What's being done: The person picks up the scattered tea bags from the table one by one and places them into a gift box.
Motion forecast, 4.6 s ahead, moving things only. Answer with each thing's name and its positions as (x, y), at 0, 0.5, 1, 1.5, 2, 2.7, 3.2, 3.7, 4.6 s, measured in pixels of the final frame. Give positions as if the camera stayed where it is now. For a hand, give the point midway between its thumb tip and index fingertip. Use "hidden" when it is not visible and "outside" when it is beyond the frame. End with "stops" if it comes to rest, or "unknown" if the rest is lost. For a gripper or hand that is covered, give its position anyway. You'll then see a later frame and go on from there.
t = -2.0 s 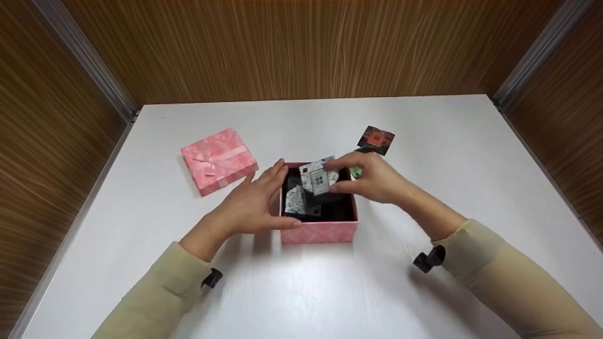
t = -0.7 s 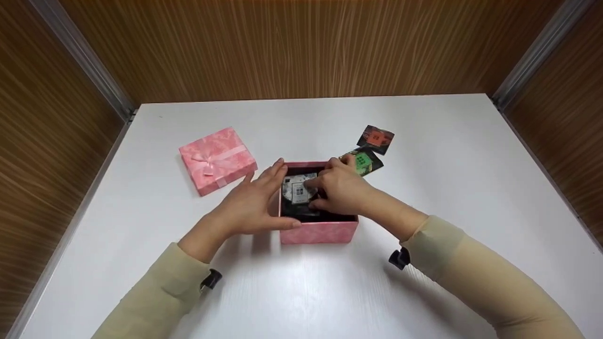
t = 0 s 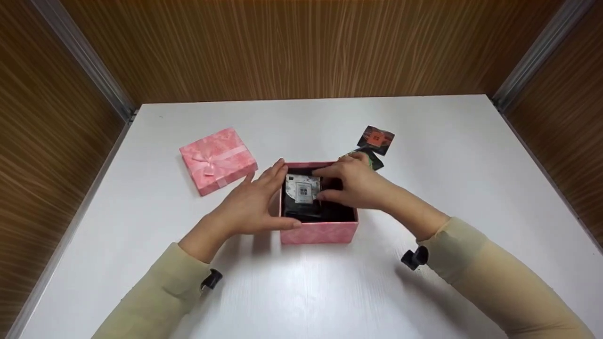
right hand: (321, 183) (365, 137) (382, 144) (374, 153) (371, 154) (372, 160) (373, 159) (373, 158) (378, 149)

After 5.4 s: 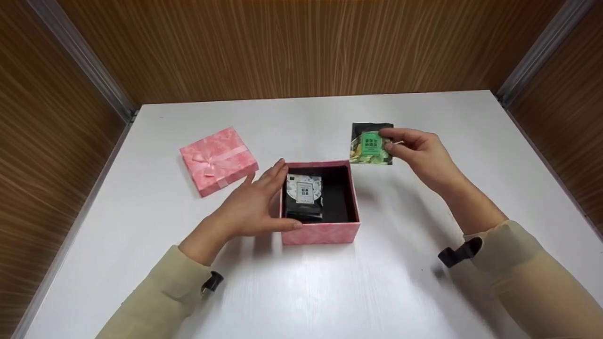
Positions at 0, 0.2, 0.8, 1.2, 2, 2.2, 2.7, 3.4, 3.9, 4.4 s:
green and black tea bag: (371, 143) (359, 150) (340, 168) (333, 177) (328, 184) (324, 187) (321, 190) (303, 193) stops
right hand: (386, 138) (375, 147) (355, 164) (348, 172) (341, 180) (339, 183) (332, 185) (314, 190) (348, 152) (395, 126)

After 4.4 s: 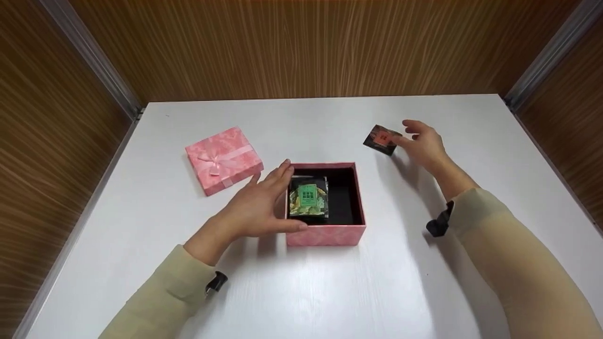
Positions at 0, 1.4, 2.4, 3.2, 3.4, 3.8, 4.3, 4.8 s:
red and black tea bag: (382, 139) (386, 142) (392, 148) (362, 172) (351, 179) (330, 189) (320, 194) (313, 195)
right hand: (402, 129) (394, 137) (404, 140) (373, 162) (361, 170) (339, 180) (325, 186) (321, 189)

